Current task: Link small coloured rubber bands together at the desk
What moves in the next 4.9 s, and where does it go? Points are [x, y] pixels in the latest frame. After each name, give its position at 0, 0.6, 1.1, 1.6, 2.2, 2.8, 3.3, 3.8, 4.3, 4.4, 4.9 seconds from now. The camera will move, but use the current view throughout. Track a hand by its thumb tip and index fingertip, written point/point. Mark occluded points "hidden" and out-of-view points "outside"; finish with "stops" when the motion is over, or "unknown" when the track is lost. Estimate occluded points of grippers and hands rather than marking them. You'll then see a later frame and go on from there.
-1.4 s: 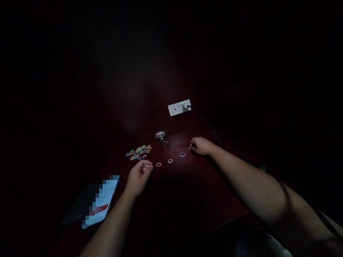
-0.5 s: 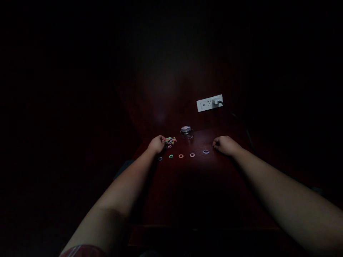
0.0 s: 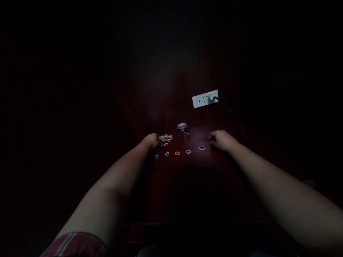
left hand: [161, 144]/[160, 142] [168, 145]/[167, 144] [168, 138]/[169, 138] [177, 155]/[176, 154] [180, 151]/[179, 150] [179, 156]/[178, 156] [180, 161]/[182, 158] [180, 158]/[181, 156] [179, 157]/[181, 156] stops
right hand: [212, 143]/[209, 141] [210, 143]/[209, 144] [206, 141]/[206, 140] [174, 157]/[174, 158] [181, 153]/[180, 154] [180, 154]/[181, 156] [181, 153]/[183, 156] [181, 156]/[183, 157] [178, 157]/[181, 155] [178, 158]/[179, 154] [179, 155]/[178, 156]

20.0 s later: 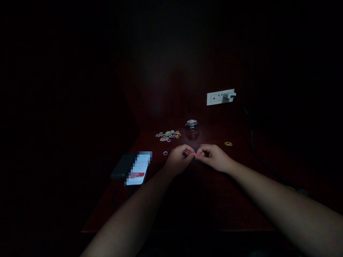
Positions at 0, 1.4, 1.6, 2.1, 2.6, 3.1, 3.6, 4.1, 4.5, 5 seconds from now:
pink rubber band: [196, 156] [196, 159] [198, 158] [199, 165] [202, 166] [200, 164] stops
left hand: [194, 154]/[195, 153] [194, 159]/[195, 159] [196, 159]/[196, 159] [197, 167]/[198, 167] [199, 170]/[199, 169] [197, 168]/[198, 168] stops
right hand: [195, 158]/[197, 159] [195, 163]/[198, 163] [195, 162]/[198, 163] [201, 166]/[202, 166] [205, 164]/[204, 165] [203, 164]/[204, 157] [206, 163]/[207, 158] [202, 164]/[203, 159] stops

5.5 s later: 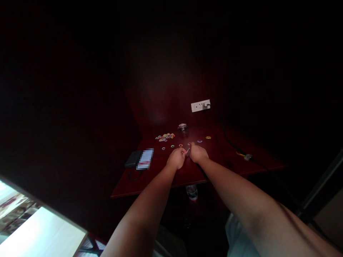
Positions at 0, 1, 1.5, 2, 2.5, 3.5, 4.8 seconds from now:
pink rubber band: [188, 151] [188, 150] [185, 151] [185, 151] [184, 150] [188, 146] [188, 143]
left hand: [186, 153]/[186, 154] [186, 153]/[186, 153] [181, 150]/[181, 150] [183, 151]/[183, 150] [182, 150]/[182, 151] [187, 147]/[187, 147] [188, 144]/[188, 146]

